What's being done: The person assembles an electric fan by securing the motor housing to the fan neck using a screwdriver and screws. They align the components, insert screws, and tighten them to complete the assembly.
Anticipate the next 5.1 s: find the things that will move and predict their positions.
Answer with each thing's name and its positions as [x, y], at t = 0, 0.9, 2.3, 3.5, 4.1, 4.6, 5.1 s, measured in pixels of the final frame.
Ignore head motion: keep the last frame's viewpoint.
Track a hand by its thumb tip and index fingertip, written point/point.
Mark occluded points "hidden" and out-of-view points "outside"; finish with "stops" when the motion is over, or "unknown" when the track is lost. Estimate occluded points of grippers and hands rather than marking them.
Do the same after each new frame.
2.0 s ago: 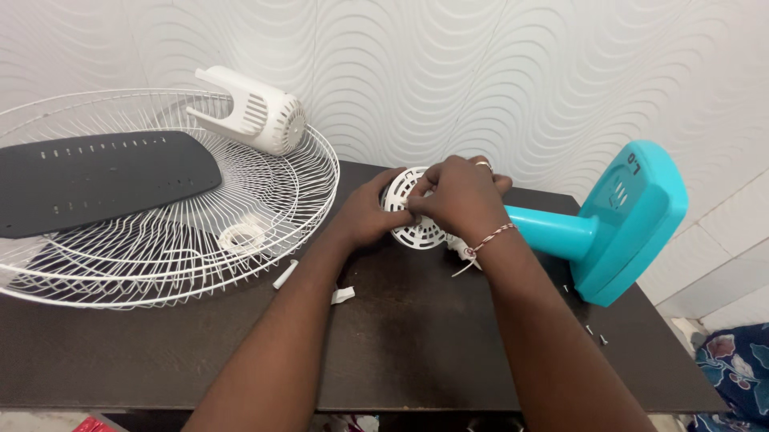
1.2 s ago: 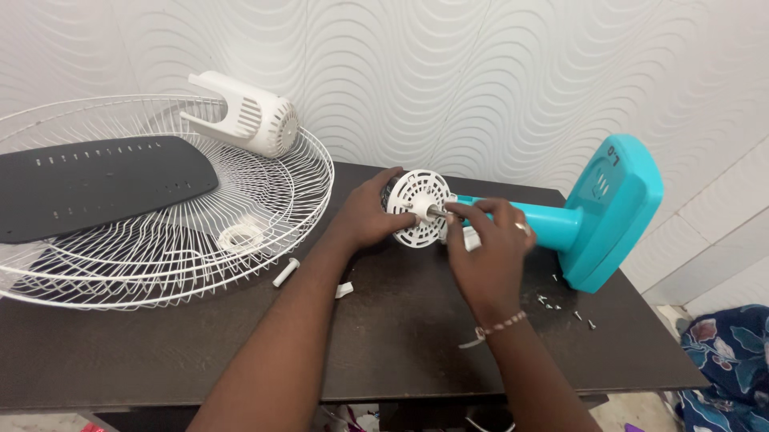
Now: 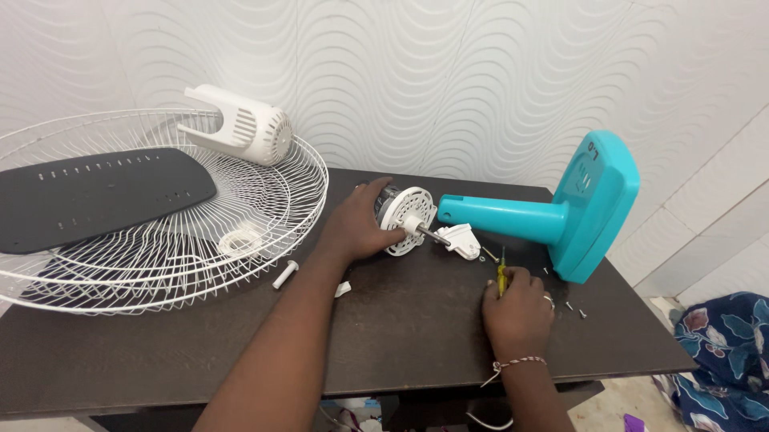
yellow-handled screwdriver: [501, 277] [453, 258] [436, 255] [428, 239] [428, 241] [423, 239] [429, 242]
right hand: [493, 285]/[510, 274] [457, 273]/[470, 255] [442, 271]/[448, 251] [441, 242]/[454, 242] [431, 249]/[442, 234] [431, 246]/[440, 242] [432, 252]/[440, 238]

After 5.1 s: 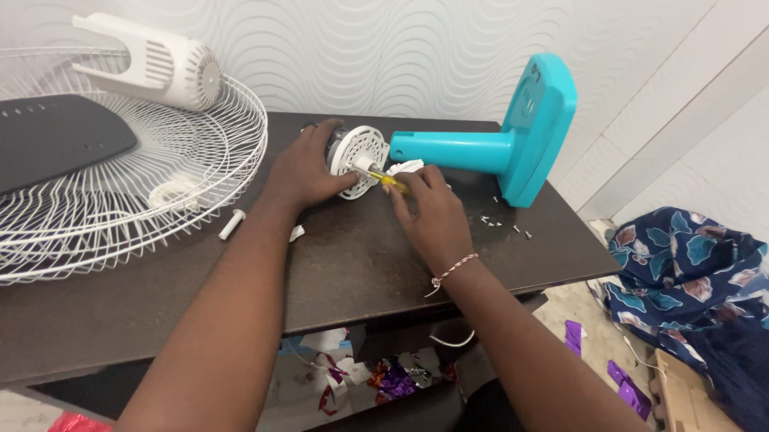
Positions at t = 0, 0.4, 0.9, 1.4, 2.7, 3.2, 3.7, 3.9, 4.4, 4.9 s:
yellow-handled screwdriver: [386, 180] [385, 189] [386, 186] [386, 191] [390, 193] [391, 190] [387, 195] [386, 198] [384, 191] [384, 191]
right hand: [390, 191]/[397, 176] [387, 195]/[400, 190] [390, 199]/[399, 184] [387, 202]/[396, 187] [395, 201]/[407, 196] [395, 206]/[409, 194] [392, 205]/[406, 208] [392, 205]/[403, 212] [389, 205]/[400, 195] [388, 204]/[399, 199]

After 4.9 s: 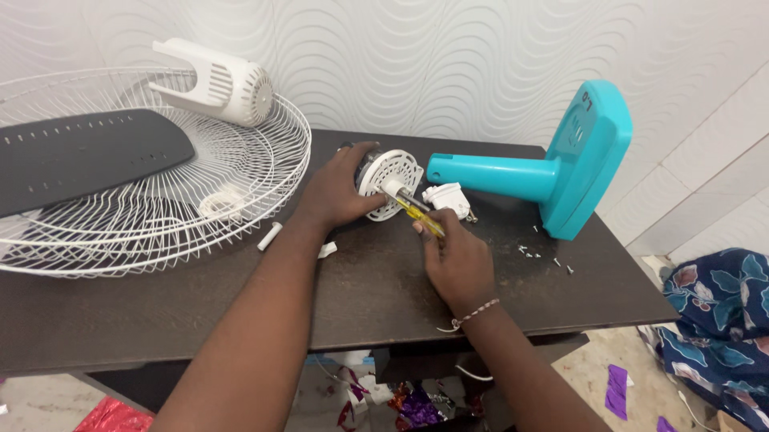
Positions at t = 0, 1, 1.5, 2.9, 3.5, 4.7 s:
fan motor with round white vented plate: [388, 182] [387, 185] [383, 182] [350, 157] stops
yellow-handled screwdriver: [416, 214] [413, 245] [412, 246] [410, 253] stops
left hand: [382, 202]/[371, 147] [381, 208]/[372, 145] [375, 203]/[366, 144] [387, 231]/[377, 170] [373, 204]/[368, 193] [396, 170]/[391, 161]
right hand: [418, 226]/[430, 222] [418, 253]/[425, 239] [418, 253]/[423, 241] [446, 250]/[438, 229] [444, 246]/[438, 235] [446, 193]/[441, 172]

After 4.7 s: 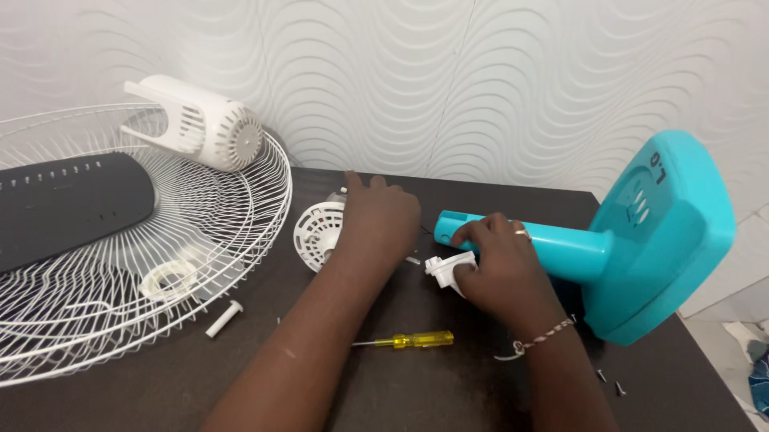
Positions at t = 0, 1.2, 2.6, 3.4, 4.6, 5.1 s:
white plastic neck joint: [451, 271] [436, 191] [455, 179] [454, 167] [453, 186] [457, 179]
left hand: [404, 229]/[399, 217] [433, 181]/[420, 162] [448, 188]/[453, 166] [443, 177]/[438, 161] [437, 212]/[438, 189] [446, 214]/[445, 163]
right hand: [463, 265]/[458, 238] [458, 245]/[472, 192] [493, 241]/[513, 198] [492, 237]/[516, 192] [479, 237]/[483, 185] [481, 229]/[483, 180]

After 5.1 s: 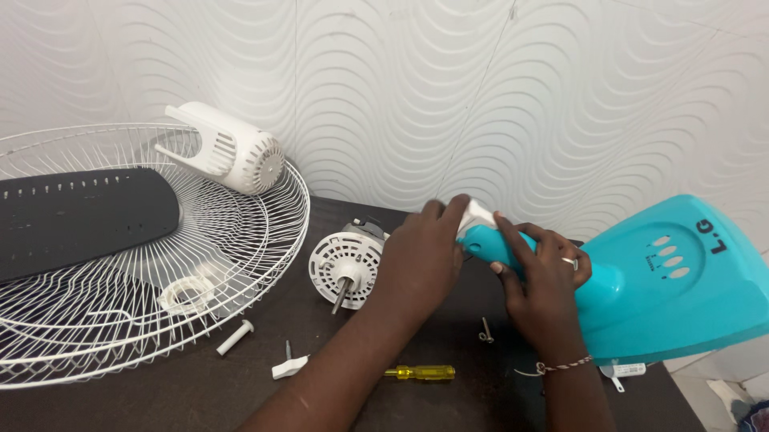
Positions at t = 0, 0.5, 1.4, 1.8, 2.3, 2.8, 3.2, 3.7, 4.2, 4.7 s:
white plastic neck joint: [475, 217] [475, 217] [468, 217] [465, 220] [468, 218] [465, 227] [457, 245] [460, 252] [467, 259] [469, 259]
turquoise fan base with column: [640, 283] [636, 278] [632, 270] [629, 269] [629, 269] [631, 271] [629, 261] [630, 273] [627, 280] [621, 273]
left hand: [461, 250]/[463, 201] [460, 262]/[472, 198] [478, 261]/[494, 207] [476, 259]/[495, 210] [484, 266]/[502, 209] [468, 254]/[485, 198] [473, 251]/[474, 227] [486, 277]/[463, 240] [495, 291]/[469, 241] [489, 292]/[475, 231]
right hand: [493, 266]/[497, 218] [489, 267]/[493, 219] [475, 272]/[505, 214] [477, 271]/[505, 215] [474, 271]/[502, 213] [475, 272]/[518, 213] [469, 277]/[501, 236] [478, 264]/[506, 242] [489, 269]/[495, 234] [486, 270]/[493, 237]

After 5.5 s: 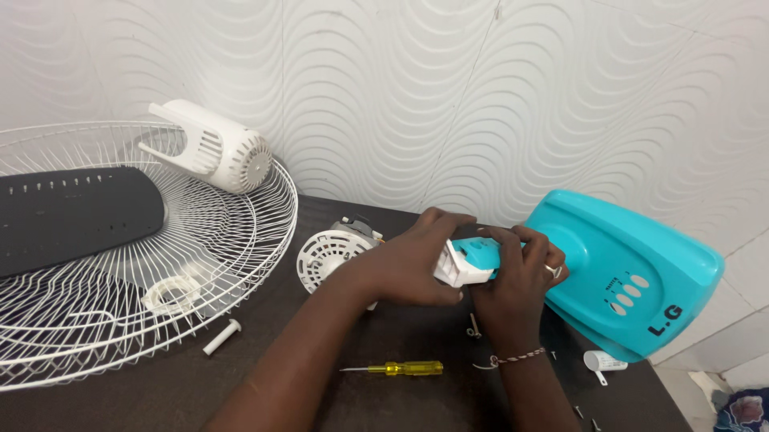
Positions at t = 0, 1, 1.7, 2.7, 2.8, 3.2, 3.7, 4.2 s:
white plastic neck joint: [457, 268] [464, 268] [454, 234] [437, 219] [438, 219] [430, 215] [427, 215] [423, 216]
turquoise fan base with column: [600, 265] [594, 262] [574, 229] [548, 218] [547, 217] [551, 219] [546, 217] [553, 221]
left hand: [453, 299]/[468, 220] [461, 261]/[476, 235] [467, 257]/[454, 220] [465, 236]/[431, 227] [468, 235]/[434, 224] [460, 218]/[431, 230] [453, 211]/[423, 223] [435, 210]/[413, 213]
right hand: [473, 269]/[485, 231] [460, 261]/[489, 227] [466, 260]/[490, 216] [588, 283]/[622, 269] [570, 292]/[603, 278] [551, 284]/[583, 278] [557, 277]/[596, 263] [570, 243]/[604, 240]

